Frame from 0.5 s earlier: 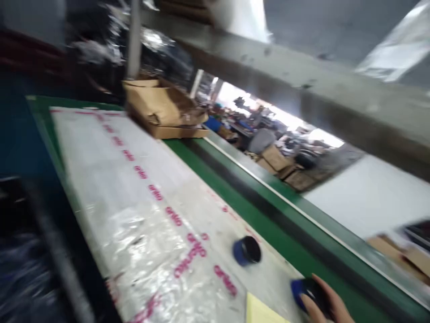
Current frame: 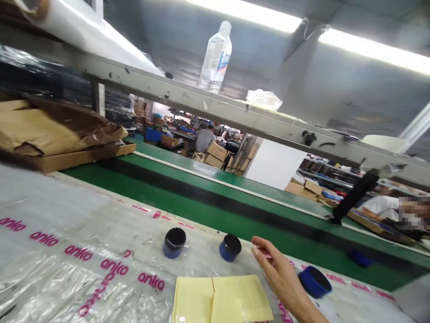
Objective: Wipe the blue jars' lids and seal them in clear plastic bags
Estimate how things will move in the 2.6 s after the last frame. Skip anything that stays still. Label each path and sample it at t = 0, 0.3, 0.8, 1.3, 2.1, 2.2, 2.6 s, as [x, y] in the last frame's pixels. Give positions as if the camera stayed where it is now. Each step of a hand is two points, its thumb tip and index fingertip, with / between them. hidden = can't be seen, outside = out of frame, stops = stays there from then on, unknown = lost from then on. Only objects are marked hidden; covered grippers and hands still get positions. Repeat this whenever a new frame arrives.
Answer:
yellow sticker sheet: [232, 303] [232, 303] [217, 309] [222, 316] [238, 290] stops
right hand: [255, 247]/[251, 242] [277, 295]/[268, 290] [240, 308]/[232, 280] [238, 296]/[238, 307] [260, 242]/[253, 250] [258, 238]/[250, 245] [258, 236]/[245, 235]

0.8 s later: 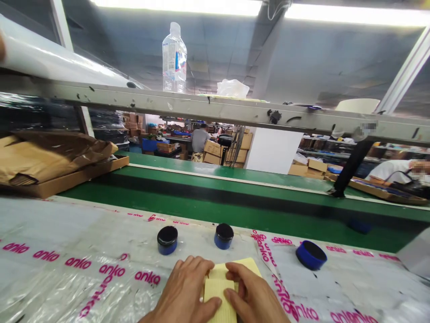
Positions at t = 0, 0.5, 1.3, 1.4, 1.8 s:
yellow sticker sheet: [219, 298] [222, 302] [231, 275] stops
left hand: [212, 303]/[215, 275] [219, 284]/[218, 289] [221, 251]/[214, 221] [222, 252]/[217, 221] [226, 260]/[215, 219]
right hand: [231, 291]/[225, 268] [227, 280]/[229, 290] [243, 227]/[240, 236] [242, 224]/[238, 232] [241, 221]/[234, 223]

